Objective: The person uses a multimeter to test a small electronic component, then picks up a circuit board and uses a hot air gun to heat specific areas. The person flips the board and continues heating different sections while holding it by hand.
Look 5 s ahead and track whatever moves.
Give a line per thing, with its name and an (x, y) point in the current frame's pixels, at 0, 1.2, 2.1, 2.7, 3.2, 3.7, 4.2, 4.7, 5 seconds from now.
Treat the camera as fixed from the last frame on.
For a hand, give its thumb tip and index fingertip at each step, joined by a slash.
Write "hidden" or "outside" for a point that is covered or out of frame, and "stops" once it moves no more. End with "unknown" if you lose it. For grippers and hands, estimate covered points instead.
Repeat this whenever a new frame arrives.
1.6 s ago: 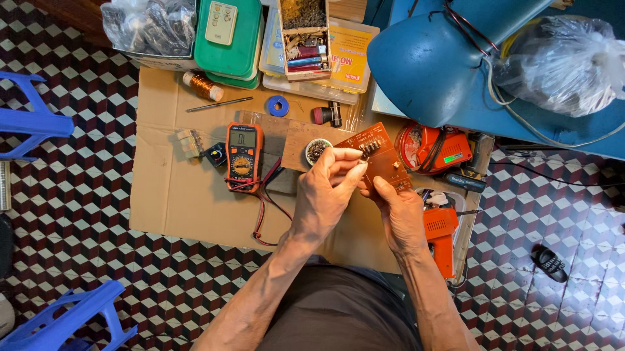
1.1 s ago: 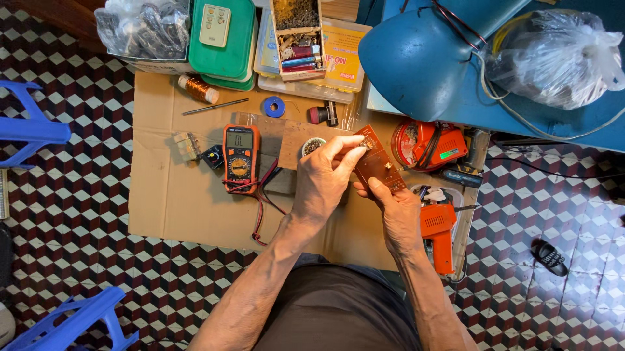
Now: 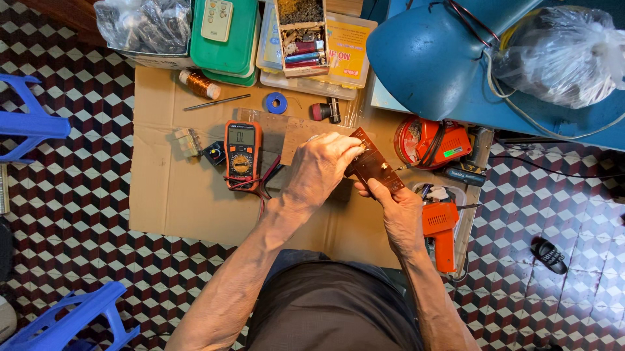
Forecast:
brown and green circuit board: (371, 163) (371, 165) (369, 164) (368, 150) stops
small black electronic component: (361, 146) (355, 152) (351, 153) (361, 178) (363, 179) (361, 177) (362, 178) (364, 174) (365, 174)
left hand: (357, 151)/(357, 143) (354, 158)/(353, 145) (351, 160)/(347, 147) (361, 184)/(356, 172) (361, 184)/(360, 175) (357, 180)/(356, 174) (362, 182)/(361, 174) stops
right hand: (373, 182)/(365, 173) (371, 184)/(364, 172) (370, 183)/(361, 175) (377, 170)/(369, 172) stops

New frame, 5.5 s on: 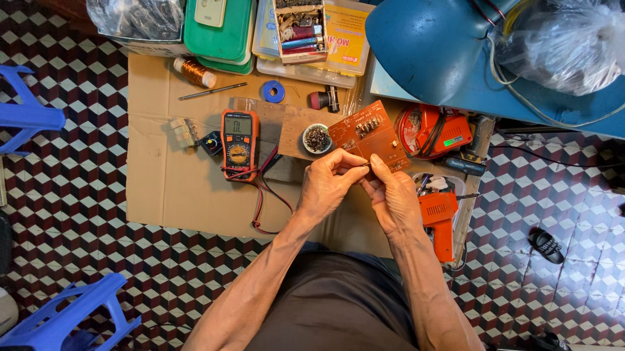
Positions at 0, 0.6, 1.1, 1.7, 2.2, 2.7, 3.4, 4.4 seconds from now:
brown and green circuit board: (369, 139) (373, 142) (369, 151) (369, 152) (366, 153) (366, 156) stops
small black electronic component: (367, 165) (354, 135) (361, 132) (361, 134) stops
left hand: (364, 169)/(364, 164) (348, 143)/(350, 132) (360, 139)/(354, 129) (361, 141)/(355, 133) (357, 143)/(353, 132) (359, 145)/(355, 133) (358, 143)/(356, 130) (357, 147)/(355, 136)
right hand: (379, 158)/(371, 166) (377, 160)/(364, 155) (369, 168)/(361, 155) (369, 170)/(361, 157) (364, 173)/(357, 162) (363, 176)/(356, 165) stops

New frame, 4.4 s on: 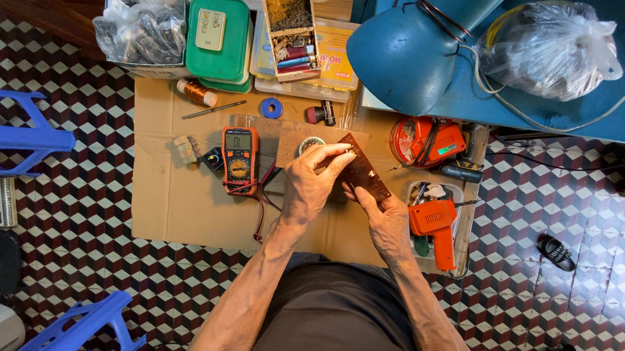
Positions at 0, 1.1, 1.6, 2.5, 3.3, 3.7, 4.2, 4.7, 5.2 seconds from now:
brown and green circuit board: (362, 170) (337, 147) (334, 146) (331, 146) (333, 145) (332, 146) (338, 149) (339, 157) (355, 163)
small black electronic component: (351, 150) (346, 153) (356, 151) (356, 149) (355, 154) (354, 154) (319, 146) (318, 144) (351, 147)
left hand: (348, 159)/(346, 149) (338, 159)/(340, 151) (349, 154)/(352, 145) (351, 154)/(351, 145) (348, 161)/(351, 155) (345, 160)/(349, 154) (315, 149)/(317, 147) (314, 149)/(316, 143) (348, 156)/(346, 144)
right hand: (360, 190)/(354, 176) (353, 163)/(354, 151) (362, 160)/(359, 151) (361, 162)/(359, 152) (363, 158)/(357, 154) (363, 157)/(355, 153) (355, 159)/(375, 136) (358, 165)/(362, 164) (373, 178)/(373, 175)

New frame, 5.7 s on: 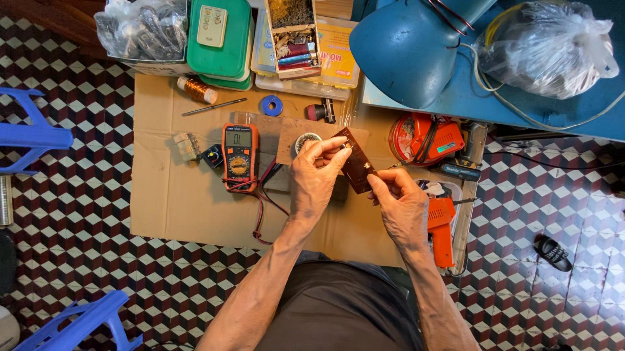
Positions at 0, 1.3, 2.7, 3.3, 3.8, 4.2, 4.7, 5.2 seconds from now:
brown and green circuit board: (353, 161) (351, 162) (340, 150) (334, 143) stops
small black electronic component: (348, 145) (346, 146) (332, 142) (344, 146) (357, 150) stops
left hand: (347, 153)/(344, 140) (345, 154)/(343, 142) (328, 150)/(328, 141) (336, 149)/(337, 146) (346, 152)/(350, 150) (344, 150)/(355, 151) (348, 153)/(356, 158) (348, 153)/(356, 157)
right hand: (372, 179)/(373, 177) (370, 181)/(370, 178) (362, 161)/(358, 159) (366, 157)/(370, 147) (367, 151)/(360, 152) stops

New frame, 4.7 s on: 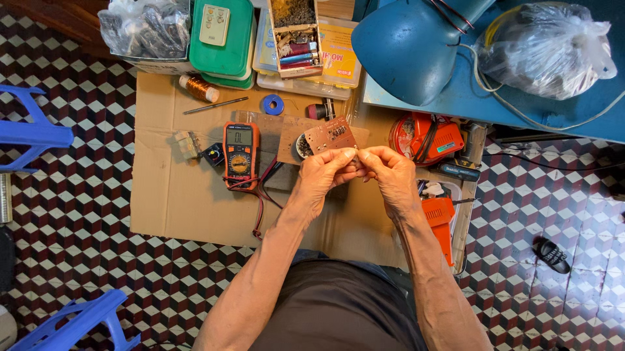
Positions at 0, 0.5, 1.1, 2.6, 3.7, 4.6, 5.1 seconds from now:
brown and green circuit board: (332, 142) (332, 141) (334, 146) (346, 156) stops
small black electronic component: (356, 150) (356, 151) (339, 153) (341, 141) (348, 139) stops
left hand: (348, 152)/(355, 157) (347, 152)/(355, 156) (336, 156)/(337, 151) (336, 152)/(333, 141) (345, 146)/(343, 135) stops
right hand: (365, 153)/(359, 156) (366, 154)/(360, 156) (361, 151)/(357, 153) (356, 166)/(359, 159) (353, 171)/(357, 162) stops

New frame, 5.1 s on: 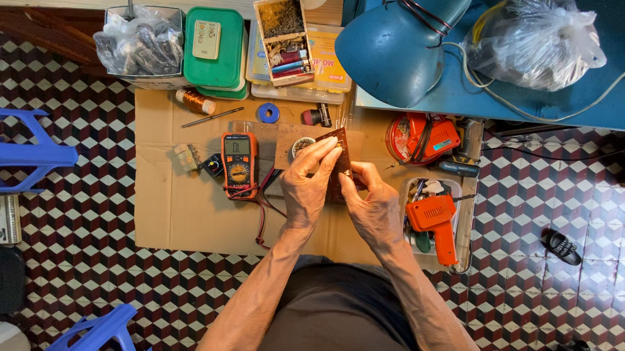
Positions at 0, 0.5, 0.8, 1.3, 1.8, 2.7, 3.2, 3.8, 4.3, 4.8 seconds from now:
brown and green circuit board: (339, 163) (341, 151) (354, 148) (367, 163) (382, 161) (368, 178) (372, 178) (367, 182) (338, 170) (296, 202)
orange soldering gun: (434, 219) (434, 219) (434, 219) (434, 219) (434, 219) (434, 219) (434, 219) (434, 219) (434, 219) (463, 229)
left hand: (336, 155)/(335, 140) (349, 159)/(334, 136) (345, 156)/(335, 134) (346, 156)/(350, 136) (365, 170)/(365, 144) (356, 187)/(368, 161) (358, 189)/(374, 163) (362, 192)/(369, 167) (324, 163)/(326, 145) (280, 200)/(277, 184)
right hand: (342, 177)/(348, 164) (342, 175)/(350, 160) (341, 180)/(352, 155) (396, 159)/(416, 140) (385, 167)/(392, 146) (378, 185)/(384, 169) (392, 174)/(382, 166) (381, 173)/(375, 169) (465, 224)/(486, 214) (456, 232)/(472, 219)

